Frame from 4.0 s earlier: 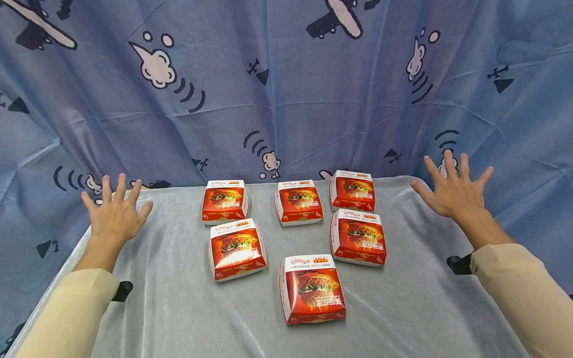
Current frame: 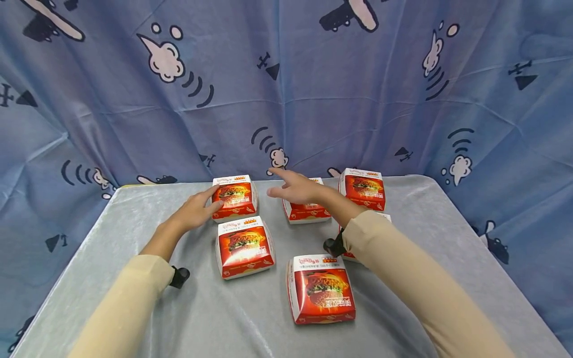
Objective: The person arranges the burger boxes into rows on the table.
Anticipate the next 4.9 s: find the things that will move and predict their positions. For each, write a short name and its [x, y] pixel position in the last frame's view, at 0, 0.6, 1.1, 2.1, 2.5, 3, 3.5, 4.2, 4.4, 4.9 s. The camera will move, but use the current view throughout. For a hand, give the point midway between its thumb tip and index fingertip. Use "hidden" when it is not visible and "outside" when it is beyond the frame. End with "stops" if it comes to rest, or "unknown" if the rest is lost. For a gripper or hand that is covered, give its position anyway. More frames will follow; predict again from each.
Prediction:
right hand: [277, 180] [265, 195] [261, 204] [258, 204] [252, 211] [256, 207] [253, 205] [260, 203] stops

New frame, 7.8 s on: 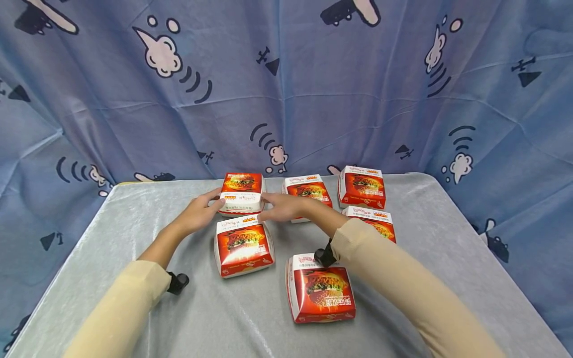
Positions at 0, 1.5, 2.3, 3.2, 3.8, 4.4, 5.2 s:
left hand: [233, 192] [243, 216] [246, 225] stops
right hand: [268, 207] [272, 225] [272, 235] stops

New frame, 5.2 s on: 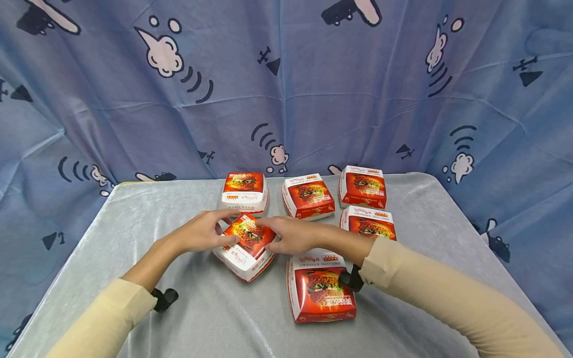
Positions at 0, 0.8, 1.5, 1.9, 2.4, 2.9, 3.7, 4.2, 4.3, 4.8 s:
red and white burger box: [247, 246] [244, 244] [240, 242] stops
left hand: [251, 226] [246, 225] [242, 224] [239, 222] [239, 220] [241, 208] [290, 217] [303, 213] [305, 211] [309, 207]
right hand: [270, 233] [271, 230] [268, 230] [264, 227] [264, 225] [272, 222] [315, 206] [325, 197] [326, 196] [330, 192]

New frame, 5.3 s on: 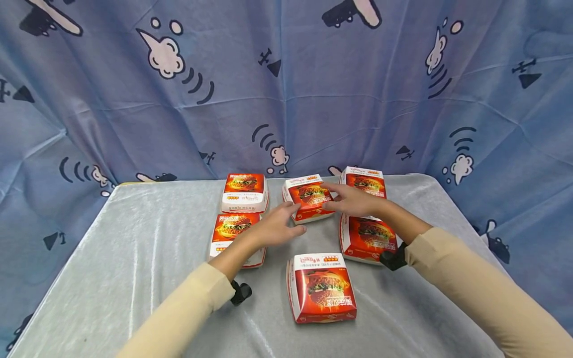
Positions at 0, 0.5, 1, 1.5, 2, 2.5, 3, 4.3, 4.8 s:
left hand: [313, 214] [314, 214] [316, 214] [319, 213] [319, 212] [314, 206] [316, 207] [314, 205] [305, 200]

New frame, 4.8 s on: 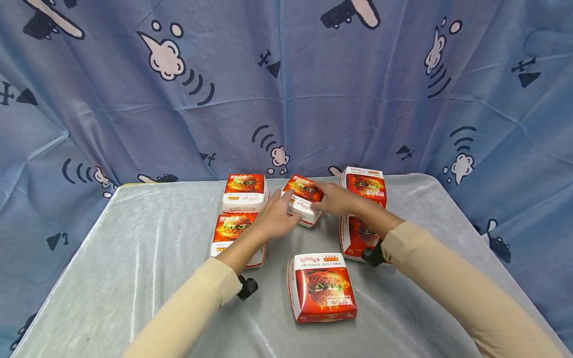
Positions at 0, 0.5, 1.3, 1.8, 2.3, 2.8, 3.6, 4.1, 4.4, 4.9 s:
red and white burger box: [322, 287] [322, 287] [322, 287] [322, 287] [322, 287] [322, 287] [322, 287] [323, 283] [321, 278] [317, 269]
left hand: [305, 200] [306, 204] [303, 204] [303, 203] [303, 203] [308, 205] [323, 264] [318, 262] [317, 257] [312, 248]
right hand: [321, 194] [322, 192] [321, 193] [320, 192] [321, 193] [324, 190] [333, 238] [334, 251] [330, 250] [325, 246]

